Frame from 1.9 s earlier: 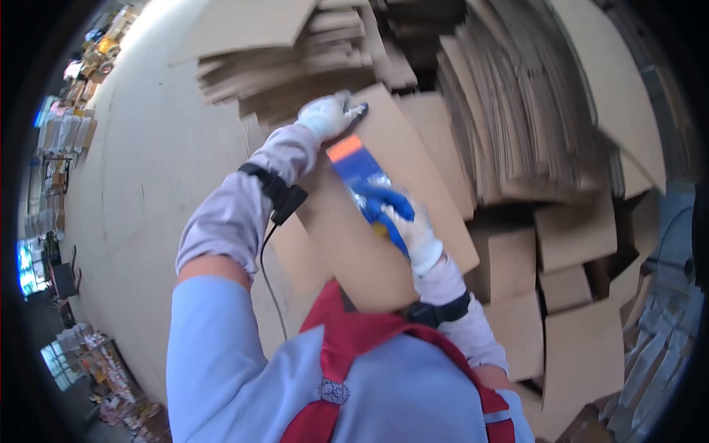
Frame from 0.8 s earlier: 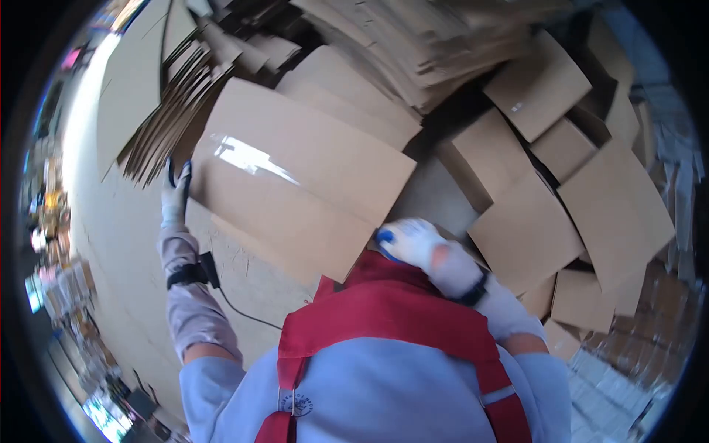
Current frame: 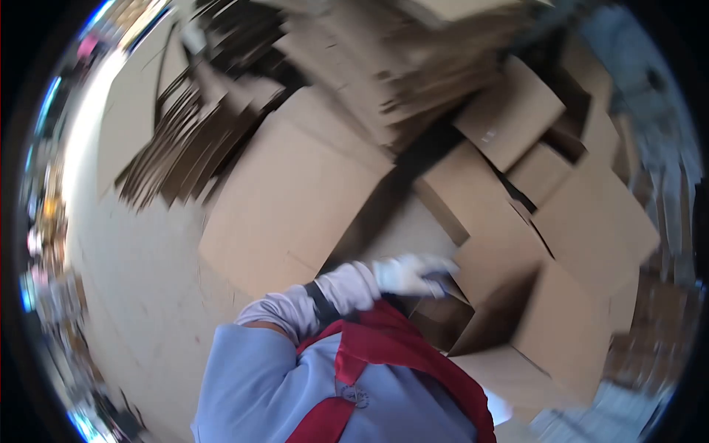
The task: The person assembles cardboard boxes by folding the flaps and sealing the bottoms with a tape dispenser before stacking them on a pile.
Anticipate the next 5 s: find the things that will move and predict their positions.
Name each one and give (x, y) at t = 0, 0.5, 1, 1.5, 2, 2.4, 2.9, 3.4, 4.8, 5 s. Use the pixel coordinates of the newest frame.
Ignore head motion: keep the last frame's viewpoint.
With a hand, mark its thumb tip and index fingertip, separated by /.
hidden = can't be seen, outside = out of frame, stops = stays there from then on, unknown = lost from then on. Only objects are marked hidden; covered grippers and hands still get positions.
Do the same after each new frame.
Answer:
blue and orange tape dispenser: (421, 290) (460, 297) (366, 268) (366, 253) (327, 247) (258, 236) (245, 234) (261, 144) (239, 138) (232, 190)
brown cardboard box: (297, 199) (287, 209) (274, 223) (259, 271) (246, 331) (216, 317) (164, 285) (201, 262) (207, 250) (209, 244)
left hand: (439, 292)/(453, 266) (269, 296)/(259, 314) (305, 292)/(288, 308) (317, 317)/(321, 312) (295, 367)/(298, 354) (226, 277)/(214, 247) (230, 276)/(216, 255) (245, 314)/(235, 304) (232, 252)/(222, 236) (210, 235)/(203, 224)
right hand: (496, 406)/(494, 404) (459, 293)/(458, 292) (363, 264)/(361, 262) (355, 229)/(348, 238) (283, 246)/(282, 236) (273, 277)/(266, 248) (254, 277)/(254, 254) (262, 174)/(270, 156) (219, 178)/(233, 163) (237, 232)/(236, 221)

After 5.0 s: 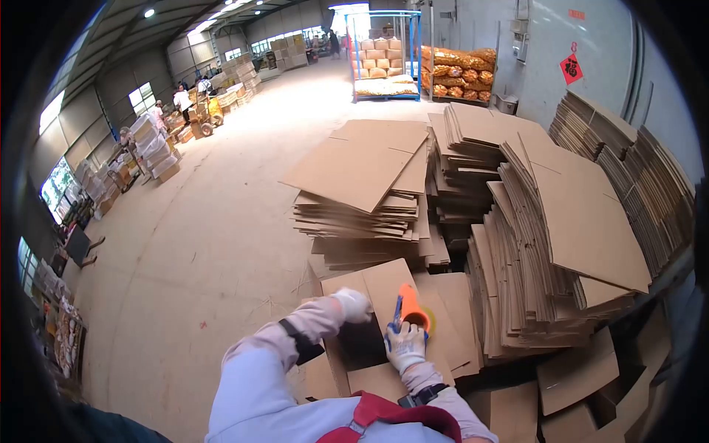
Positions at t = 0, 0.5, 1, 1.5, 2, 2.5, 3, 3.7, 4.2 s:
blue and orange tape dispenser: (410, 312) (412, 311) (410, 310) (411, 310) (411, 310) (409, 310) (415, 331) (405, 343) (399, 347)
left hand: (367, 321)/(364, 308) (374, 263)/(364, 245) (386, 274)/(376, 260) (387, 275)/(377, 261) (386, 276)/(376, 260) (386, 277)/(374, 261) (371, 280)/(364, 260) (371, 281)/(362, 263) (368, 282)/(359, 266)
right hand: (387, 338)/(392, 331) (392, 336)/(392, 327) (392, 340)/(390, 330) (394, 338)/(393, 329) (393, 339)/(391, 329) (393, 337)/(389, 329) (418, 354)/(413, 343) (404, 365)/(402, 356) (400, 369)/(395, 358)

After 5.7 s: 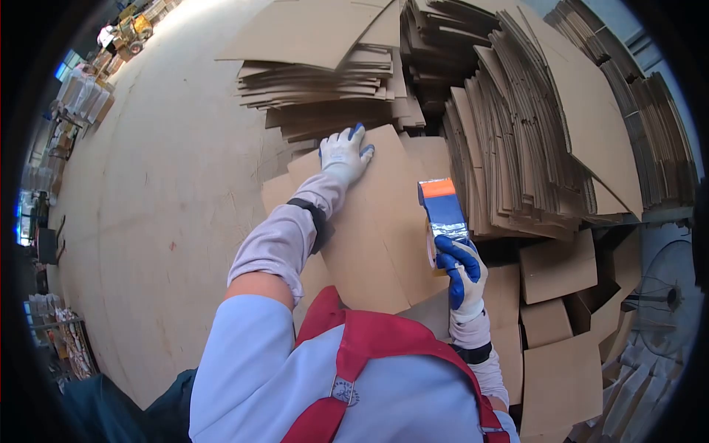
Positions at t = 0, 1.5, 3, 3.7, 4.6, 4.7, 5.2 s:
blue and orange tape dispenser: (444, 221) (370, 227) (361, 192) (358, 198) stops
brown cardboard box: (377, 221) (362, 220) (366, 221) (370, 223) (370, 233) stops
left hand: (369, 149)/(359, 127) (351, 172)/(351, 188) (324, 149)/(316, 147) (320, 153)/(310, 149) (357, 144)/(345, 139) stops
right hand: (450, 258)/(443, 242) (384, 269)/(370, 255) (368, 215)/(359, 202) (367, 226)/(356, 211) (361, 224)/(352, 209) stops

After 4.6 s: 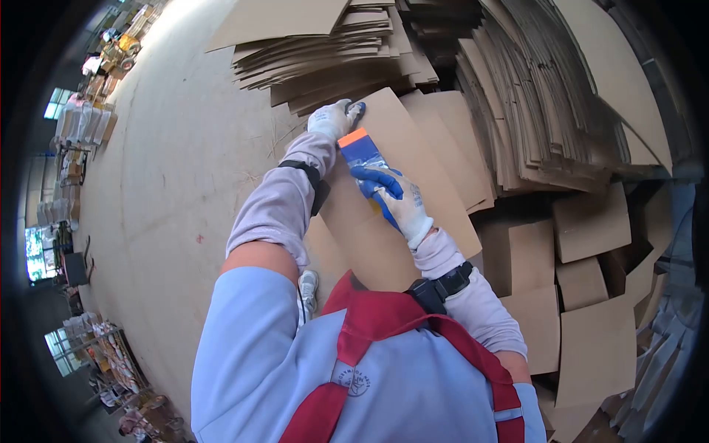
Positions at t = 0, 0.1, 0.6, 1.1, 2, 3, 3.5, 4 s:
blue and orange tape dispenser: (369, 172) (367, 170) (368, 167) (366, 166) (435, 275) (465, 319) (449, 286) (440, 288)
brown cardboard box: (390, 197) (387, 195) (387, 194) (376, 183) (384, 194) (395, 201) stops
left hand: (362, 105)/(349, 102) (361, 105)/(349, 103) (359, 103)/(347, 102) (357, 105)/(347, 107) (343, 104)/(331, 103) (418, 188)/(409, 153) (439, 266)/(453, 231) (328, 135)/(310, 112)
right hand: (373, 188)/(361, 173) (371, 188)/(358, 174) (373, 188)/(360, 173) (371, 184)/(360, 173) (452, 306)/(442, 294) (472, 342)/(467, 334) (449, 283)/(443, 277) (439, 295)/(433, 288)

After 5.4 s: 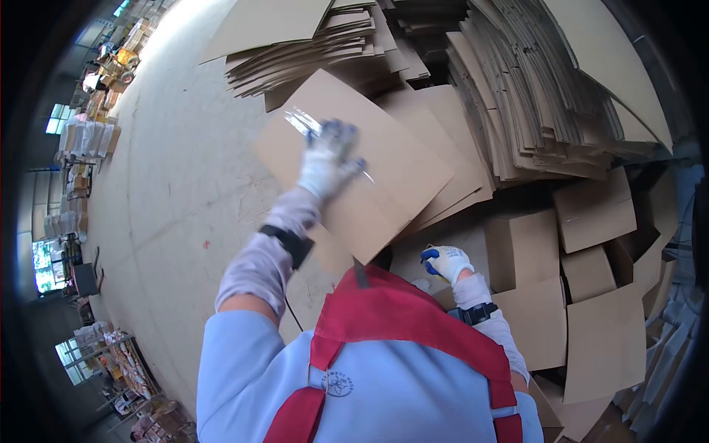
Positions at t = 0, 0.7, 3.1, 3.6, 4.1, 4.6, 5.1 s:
blue and orange tape dispenser: (430, 259) (463, 242) hidden hidden (477, 168) stops
brown cardboard box: (352, 166) (388, 177) hidden hidden (418, 176) (411, 174) (413, 178)
left hand: (358, 161)/(351, 127) (321, 146)/(302, 143) unknown
right hand: (427, 265)/(426, 262) (456, 237)/(458, 234) unknown

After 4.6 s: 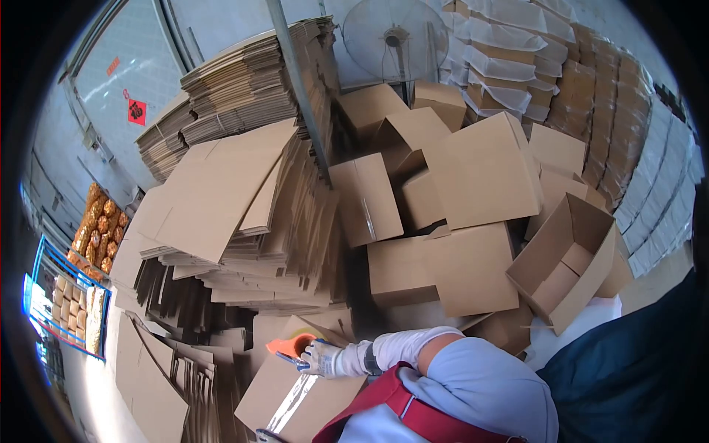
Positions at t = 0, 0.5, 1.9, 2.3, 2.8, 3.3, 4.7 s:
blue and orange tape dispenser: (294, 349) (293, 348) (372, 340) (432, 261) (459, 180) (394, 336) (419, 322)
brown cardboard box: (301, 388) (300, 391) (322, 390) (369, 331) (430, 160) (368, 286) (385, 315)
left hand: (270, 434)/(257, 431) (262, 430)/(262, 435) (280, 438)/(281, 433) (324, 393)/(321, 392) (401, 307)/(399, 276) (339, 435)/(342, 434) (373, 388)/(365, 382)
right hand: (317, 371)/(307, 368) (316, 372)/(304, 367) (371, 338)/(364, 335) (435, 256)/(427, 253) (469, 233)/(461, 215) (399, 336)/(392, 336) (402, 312)/(412, 313)

